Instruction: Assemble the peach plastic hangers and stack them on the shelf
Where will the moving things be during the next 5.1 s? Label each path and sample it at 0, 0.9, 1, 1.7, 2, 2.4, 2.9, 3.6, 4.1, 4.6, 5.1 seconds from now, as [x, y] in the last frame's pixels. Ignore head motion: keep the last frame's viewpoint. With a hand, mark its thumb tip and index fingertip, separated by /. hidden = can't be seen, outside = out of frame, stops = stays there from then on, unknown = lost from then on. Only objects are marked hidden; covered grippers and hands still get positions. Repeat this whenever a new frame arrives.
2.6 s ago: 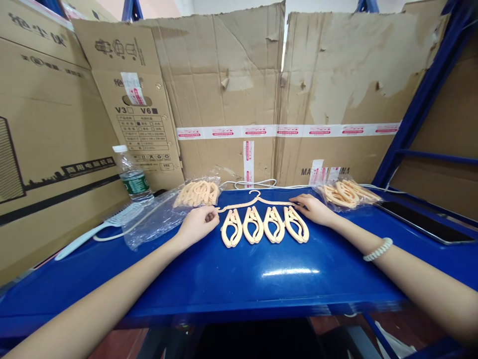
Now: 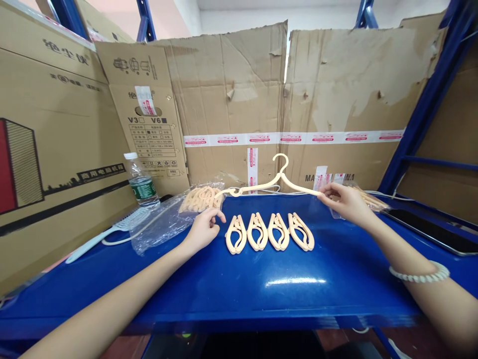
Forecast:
peach folding hanger: [279, 177] [260, 204] [256, 206] [254, 208] [256, 208] [257, 209] [264, 223] [261, 241] [261, 245] stops
left hand: [212, 229]/[223, 223] [237, 226]/[233, 208] [236, 226]/[236, 212] [236, 224]/[238, 219] [236, 224]/[239, 220] [238, 225]/[240, 220] [238, 228]/[237, 216] [247, 229]/[245, 224] [254, 236]/[247, 230] [255, 237]/[251, 229] [257, 236]/[251, 232]
right hand: [318, 195]/[320, 196] [302, 214]/[303, 215] [299, 217]/[300, 217] [300, 217]/[293, 216] [296, 219]/[291, 218] [293, 220]/[289, 208] [300, 210]/[299, 201] [286, 229]/[282, 225] [286, 257]/[265, 237] [289, 264]/[264, 235] [291, 269]/[264, 238]

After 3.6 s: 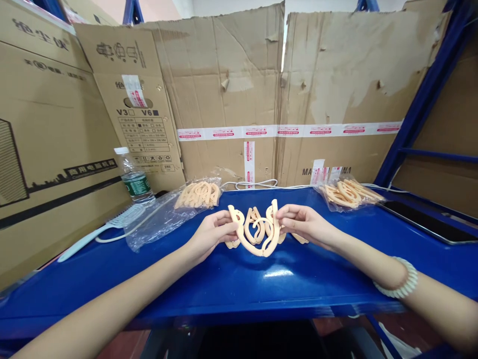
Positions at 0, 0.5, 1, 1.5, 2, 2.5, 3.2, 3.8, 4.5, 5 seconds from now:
peach folding hanger: [258, 235] [257, 240] [258, 239] [258, 241] [302, 203] [322, 228] [319, 224] [294, 202] stops
peach folding hanger: [298, 233] [298, 233] [298, 233] [298, 233] [298, 233] [298, 233] [301, 224] [277, 200] [274, 197] [274, 197]
peach folding hanger: [278, 231] [278, 231] [278, 231] [278, 231] [278, 231] [278, 231] [278, 231] [260, 199] stops
peach folding hanger: [255, 225] [255, 225] [255, 225] [255, 225] [255, 225] [255, 225] [256, 223] [244, 200] stops
peach folding hanger: [232, 237] [232, 237] [232, 237] [232, 237] [232, 237] [232, 237] [235, 224] [227, 203] stops
left hand: [244, 223]/[241, 219] [250, 230]/[244, 225] [252, 231]/[248, 224] [253, 231]/[247, 227] [245, 227]/[243, 223] [244, 231]/[245, 225] [265, 265]/[265, 232] [259, 224]/[256, 207] [214, 205]/[218, 198] [204, 209]/[204, 198]
right hand: [282, 222]/[278, 219] [282, 251]/[261, 231] [285, 258]/[260, 229] [287, 262]/[260, 232] [303, 194]/[296, 195] [309, 216]/[312, 217] [303, 255]/[293, 221] [263, 227]/[260, 205] [268, 224]/[260, 215] [271, 224]/[262, 218]

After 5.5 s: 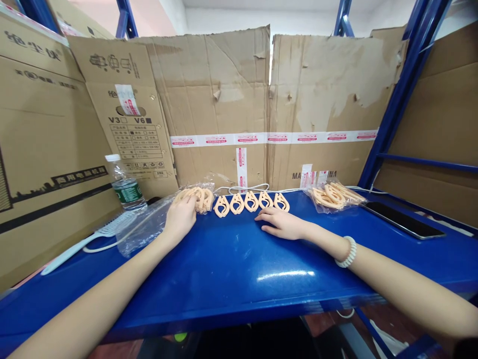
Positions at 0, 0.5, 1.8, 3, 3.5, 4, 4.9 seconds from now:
peach folding hanger: [282, 202] [282, 202] [282, 202] [308, 207] [276, 257] [267, 225] [265, 226]
peach folding hanger: [266, 201] [266, 201] [266, 201] [266, 201] [266, 201] [266, 201] [284, 209]
clear plastic bag: [146, 227] [250, 212] [257, 239] [260, 240] [260, 242] stops
left hand: [193, 206]/[199, 203] [231, 234]/[228, 248] [241, 248]/[243, 236] [246, 263]/[265, 259] [248, 268]/[269, 264] [248, 269]/[267, 266] [243, 253]/[244, 260]
right hand: [263, 228]/[254, 222] [282, 191]/[279, 191] [263, 235]/[257, 237] [320, 202]/[317, 205] [290, 283]/[276, 282] [273, 241]/[268, 235] [296, 209]/[290, 208]

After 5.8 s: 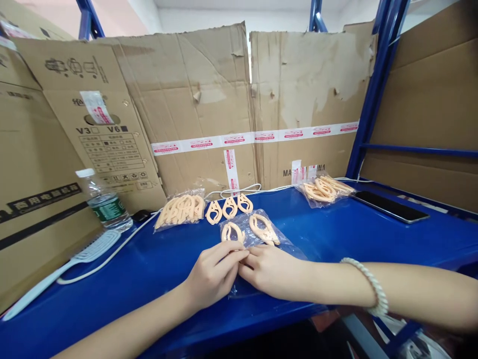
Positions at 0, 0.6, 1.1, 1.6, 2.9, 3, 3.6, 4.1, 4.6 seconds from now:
peach folding hanger: [245, 204] [245, 205] [266, 208] [311, 227] [262, 227] stops
peach folding hanger: [230, 207] [230, 207] [230, 207] [230, 207] [230, 208] [237, 205] [284, 213] [239, 239] [230, 231]
left hand: [236, 258]/[249, 256] [238, 267]/[248, 273] [238, 266]/[249, 270] [239, 261]/[250, 259] [240, 267]/[247, 271] [240, 267]/[247, 270] [234, 257]/[246, 258] [233, 253]/[245, 251] [235, 259]/[244, 264]
right hand: [247, 270]/[241, 268] [248, 206]/[232, 197] [279, 207]/[274, 208] [341, 227]/[335, 223] [239, 203]/[234, 201] [248, 203]/[244, 199] [307, 212]/[304, 208] [246, 264]/[244, 265] [233, 202]/[217, 203]

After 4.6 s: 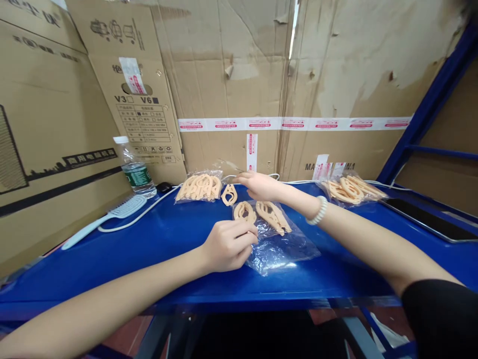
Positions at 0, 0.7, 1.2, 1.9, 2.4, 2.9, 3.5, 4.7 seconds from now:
peach folding hanger: [245, 214] [245, 214] [245, 214] [245, 214] [244, 219] [246, 256] [245, 255] [250, 253]
peach folding hanger: [229, 194] [239, 192] [314, 234] [266, 214] [266, 216] [275, 256] [273, 254] [278, 249]
clear plastic bag: [274, 235] [270, 237] [270, 235] [267, 233] [265, 232] [271, 260] stops
left hand: [248, 240]/[256, 246] [248, 242]/[254, 246] [245, 234]/[258, 236] [247, 230]/[258, 232] [239, 254]/[242, 259] [231, 272]/[229, 275] [230, 281]/[236, 283] [232, 296]/[257, 282]
right hand: [250, 188]/[234, 186] [251, 189]/[246, 192] [349, 237]/[339, 224] [293, 232]/[278, 228] [302, 241]/[301, 242] [314, 262]/[320, 265] [317, 273]/[302, 267] [325, 273]/[306, 267]

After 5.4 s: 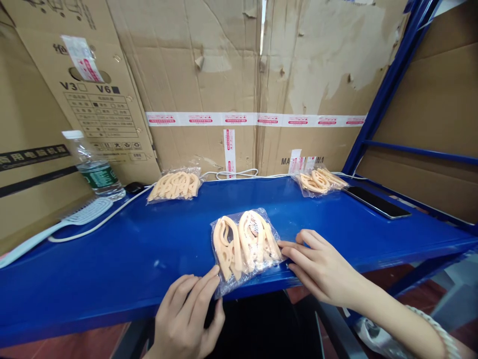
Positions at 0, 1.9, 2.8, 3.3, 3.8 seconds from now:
peach folding hanger: [228, 247] [226, 248] [224, 242] [219, 247] [219, 256]
peach folding hanger: [252, 240] [252, 239] [250, 239] [244, 245] [246, 253]
clear plastic bag: [246, 249] [252, 247] [248, 244] [237, 249] [238, 257]
left hand: [212, 296]/[221, 281] [228, 323]/[248, 309] [210, 294]/[230, 270] [199, 299]/[218, 280] [195, 292]/[211, 273]
right hand: [294, 266]/[286, 265] [315, 183]/[307, 185] [314, 188]/[303, 190] [285, 306]/[265, 274] [285, 281]/[275, 278]

